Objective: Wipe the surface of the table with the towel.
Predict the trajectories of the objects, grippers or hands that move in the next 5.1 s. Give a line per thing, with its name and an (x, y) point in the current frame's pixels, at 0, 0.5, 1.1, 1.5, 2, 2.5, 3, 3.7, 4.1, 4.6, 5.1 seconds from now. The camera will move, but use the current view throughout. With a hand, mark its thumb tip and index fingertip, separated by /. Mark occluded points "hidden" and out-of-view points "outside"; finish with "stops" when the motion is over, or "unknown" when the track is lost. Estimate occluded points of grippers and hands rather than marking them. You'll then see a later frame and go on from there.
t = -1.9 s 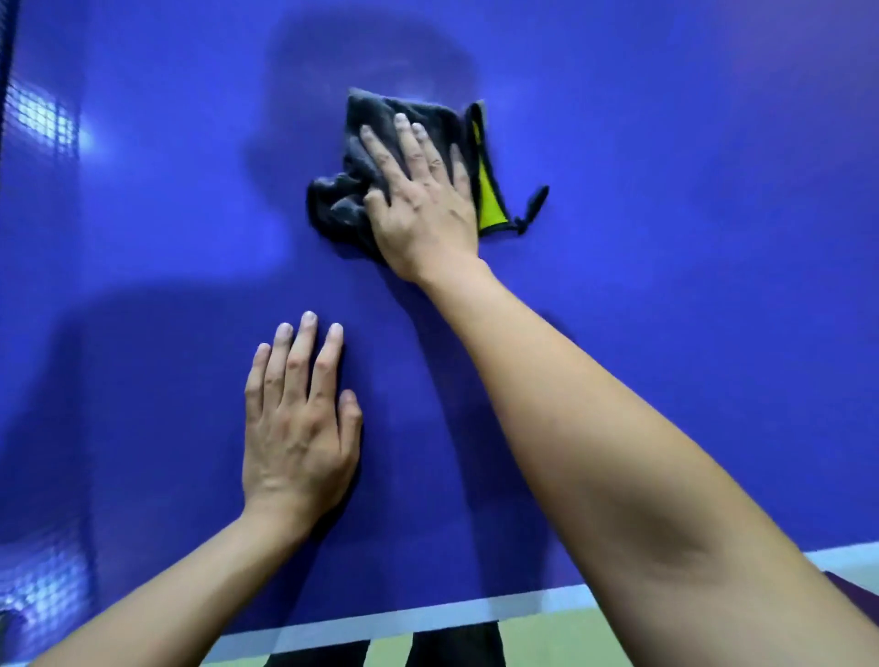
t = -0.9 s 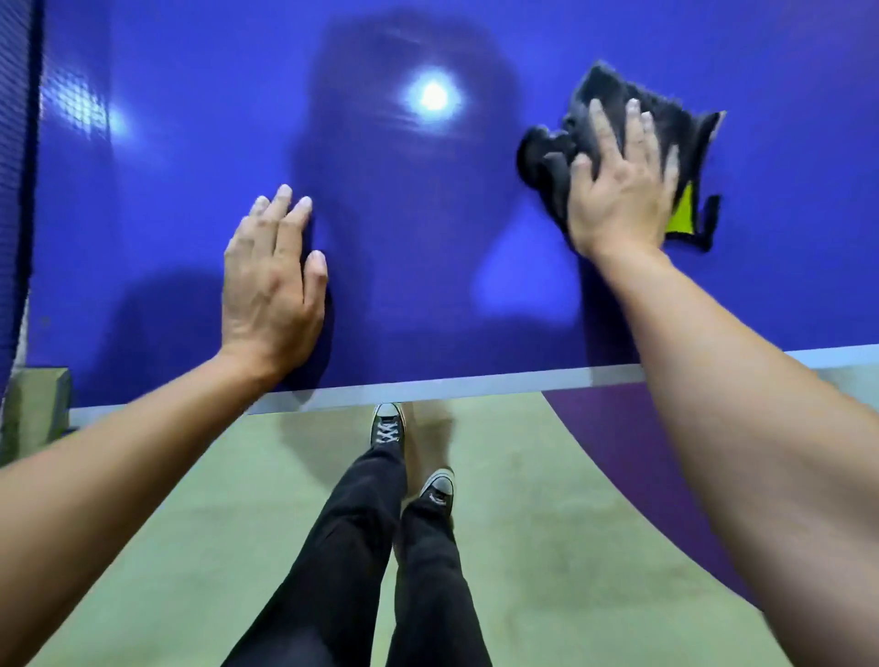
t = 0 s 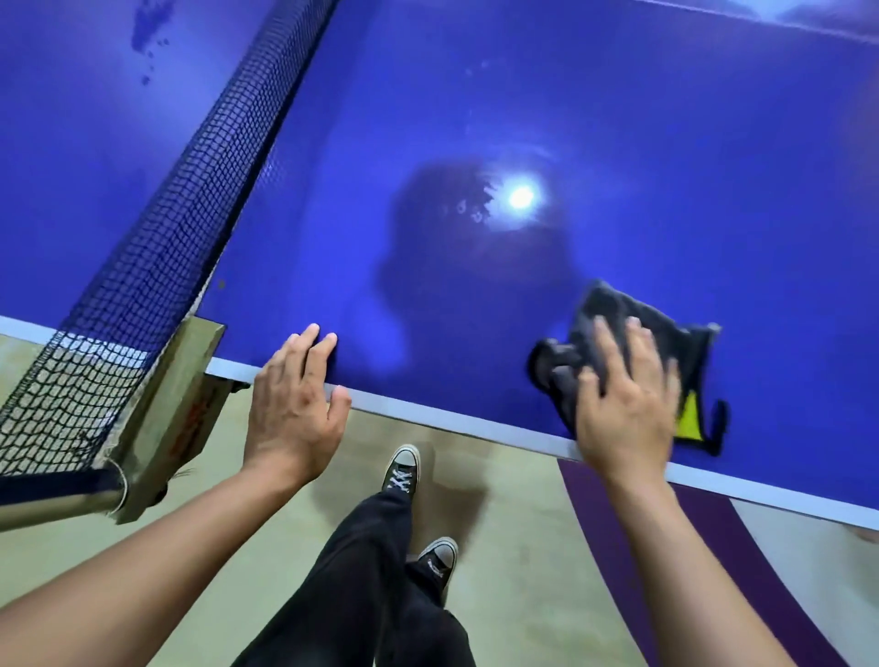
gray and yellow towel: (629, 369) (467, 257) (514, 47) outside (535, 33) (477, 57) (325, 81) (538, 148) (284, 161) (292, 259) (418, 347)
left hand: (338, 388)/(327, 345) (327, 283)/(324, 253) (336, 96)/(327, 82) (333, 101)/(327, 80) (331, 100)/(328, 79) (324, 104)/(324, 83) (274, 207)/(280, 189) (277, 249)/(263, 204) (211, 326)/(210, 280) (170, 338)/(183, 293) (268, 388)/(293, 346)
right hand: (592, 371)/(607, 325) (423, 273)/(434, 221) (476, 39)/(500, 14) outside (495, 19)/(524, 1) (451, 61)/(467, 33) (285, 101)/(289, 63) (494, 150)/(522, 118) (249, 196)/(251, 154) (247, 281)/(265, 230) (380, 376)/(409, 324)

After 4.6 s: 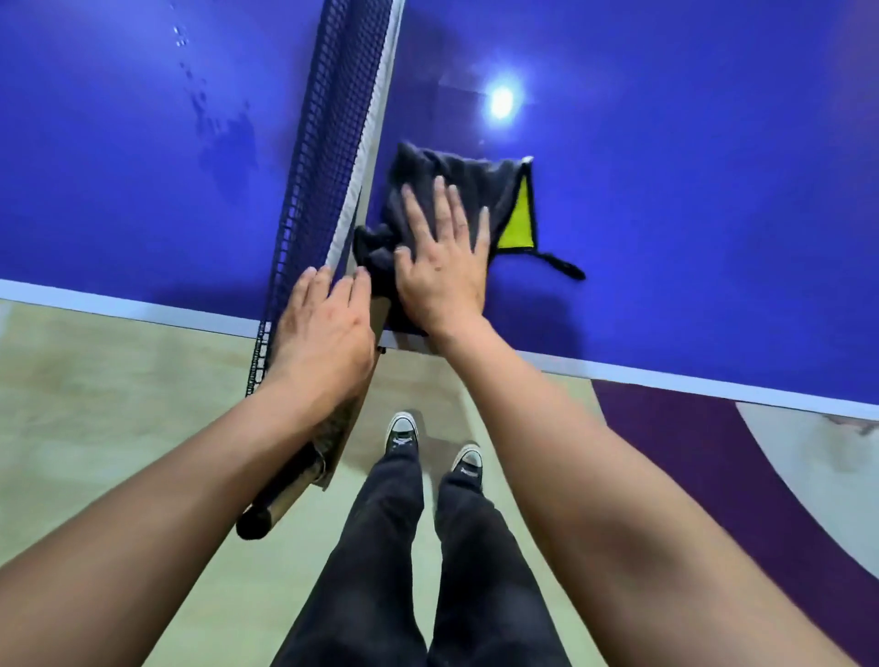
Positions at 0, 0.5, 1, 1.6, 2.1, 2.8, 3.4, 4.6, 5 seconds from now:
gray and yellow towel: (450, 223) (595, 309) (607, 329) (394, 292) (177, 244) (258, 250) (300, 108) outside (312, 46)
left hand: (362, 318)/(355, 268) (462, 359)/(467, 314) (446, 407)/(446, 361) (225, 441)/(229, 372) (1, 410)/(19, 357) (99, 290)/(117, 258) (147, 68)/(150, 25) outside outside
right hand: (406, 248)/(416, 191) (556, 338)/(581, 287) (594, 346)/(601, 302) (411, 300)/(406, 228) (160, 244)/(197, 185) (217, 256)/(251, 207) (273, 132)/(293, 71) outside (290, 54)/outside

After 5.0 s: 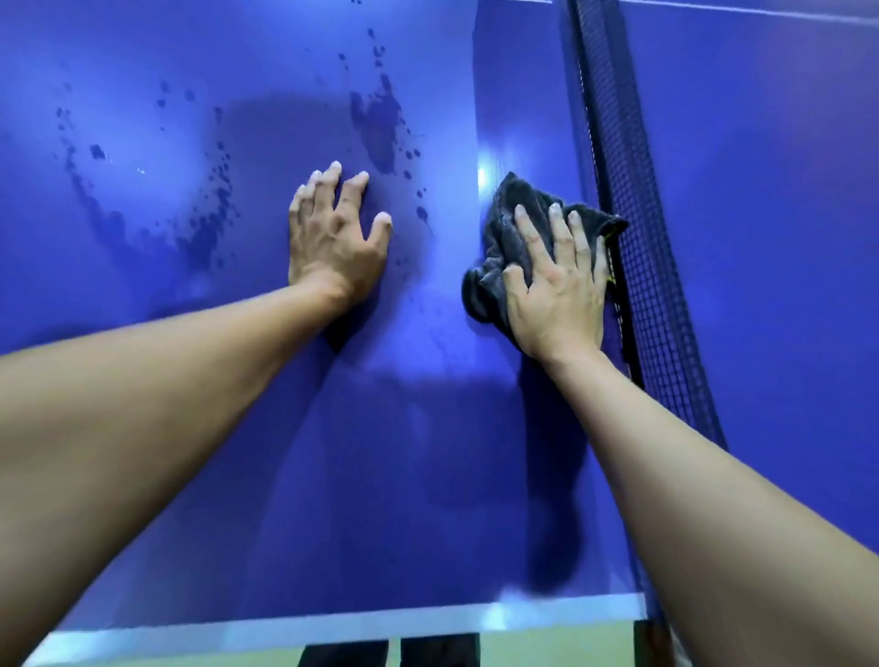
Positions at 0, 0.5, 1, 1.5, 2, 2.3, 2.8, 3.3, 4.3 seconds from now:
gray and yellow towel: (540, 256) (554, 435) (485, 502) (453, 281) (454, 80) (453, 22) (452, 13) (414, 21) (362, 546)
left hand: (378, 216)/(357, 177) (361, 445)/(351, 387) (346, 468)/(343, 425) (333, 242)/(323, 196) (330, 126)/(319, 87) (327, 127)/(319, 85) (326, 128)/(318, 87) (326, 114)/(311, 71) (221, 585)/(224, 508)
right hand: (515, 266)/(529, 209) (522, 452)/(539, 383) (445, 524)/(456, 451) (424, 298)/(429, 235) (430, 91)/(435, 45) (429, 33)/outside (429, 25)/outside (388, 26)/outside (327, 574)/(317, 497)

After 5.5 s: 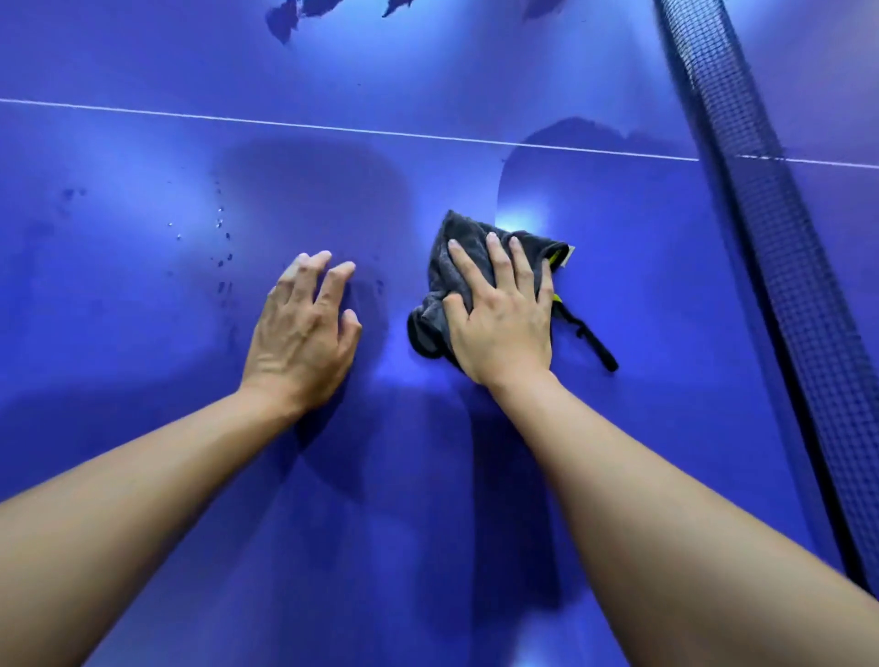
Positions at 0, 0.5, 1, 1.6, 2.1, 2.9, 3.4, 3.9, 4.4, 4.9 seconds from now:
gray and yellow towel: (488, 286) (486, 166) (464, 211) (447, 500) outside (357, 468) (399, 210) (431, 149) (300, 303) outside
left hand: (341, 313)/(337, 270) (350, 260)/(346, 222) (349, 257)/(347, 219) outside/(280, 632) outside (208, 541)/(217, 490) (227, 255)/(216, 219) (226, 253)/(218, 221) (197, 275)/(205, 244) outside
right hand: (456, 295)/(461, 244) (460, 171)/(461, 133) (440, 219)/(433, 179) (412, 531)/(403, 449) outside (328, 493)/(326, 419) (377, 220)/(377, 178) (445, 28)/outside (273, 325)/(268, 273) outside/(138, 622)

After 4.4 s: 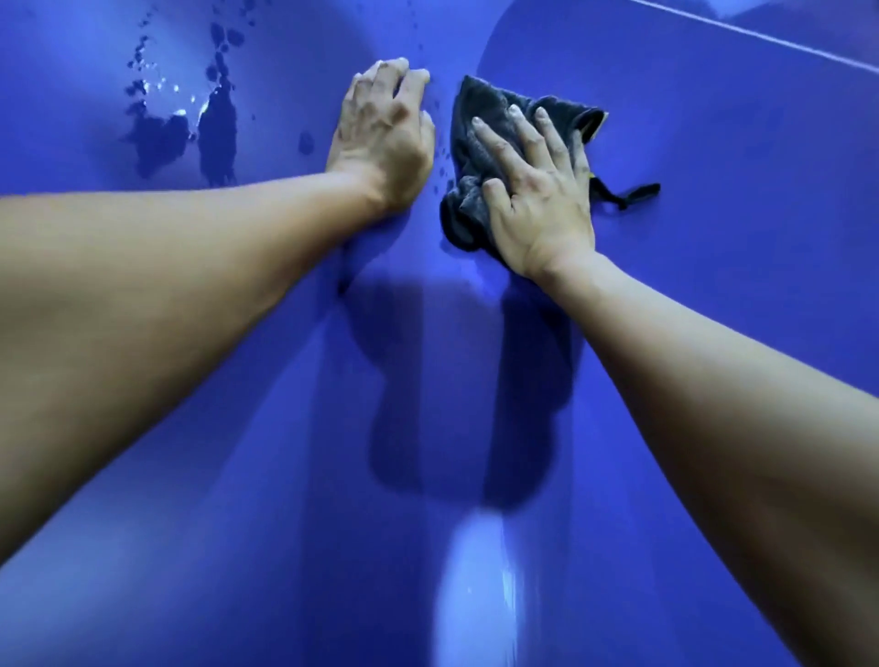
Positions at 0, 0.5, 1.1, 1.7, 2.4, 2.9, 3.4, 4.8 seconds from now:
gray and yellow towel: (519, 162) (448, 494) (343, 563) (464, 118) outside (384, 143) (294, 552) (515, 255)
left hand: (418, 115)/(413, 83) (225, 535)/(223, 464) (190, 552)/(193, 512) (304, 162)/(310, 117) (306, 158)/(313, 111) (256, 184)/(273, 143) (134, 633)/(137, 566) (362, 293)/(366, 249)
right hand: (492, 182)/(482, 126) (413, 519)/(405, 438) (295, 583)/(291, 494) (427, 115)/(437, 65) outside (344, 143)/(350, 84) (230, 581)/(240, 496) (485, 259)/(500, 196)

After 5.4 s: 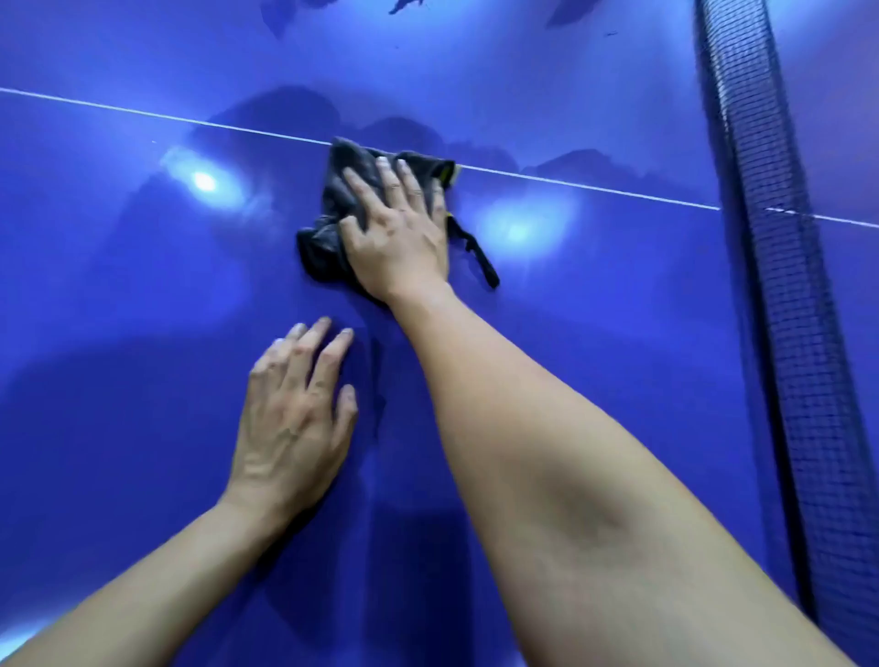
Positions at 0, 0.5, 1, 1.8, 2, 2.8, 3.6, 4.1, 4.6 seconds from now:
gray and yellow towel: (376, 210) (695, 251) (388, 196) (202, 297) (378, 311) (636, 384) (99, 376) (412, 471) (753, 555)
left hand: (341, 384)/(336, 334) (350, 384)/(345, 335) (172, 437)/(168, 381) (230, 536)/(236, 468) (339, 525)/(345, 453) (274, 545)/(270, 477) (77, 622)/(80, 552) outside/(352, 641) outside/(393, 651)
right hand: (349, 218)/(353, 174) (673, 246)/(690, 213) (357, 196)/(373, 153) (173, 309)/(159, 257) (352, 318)/(345, 265) (607, 384)/(648, 347) (62, 400)/(58, 335) (393, 491)/(382, 421) (728, 566)/(740, 495)

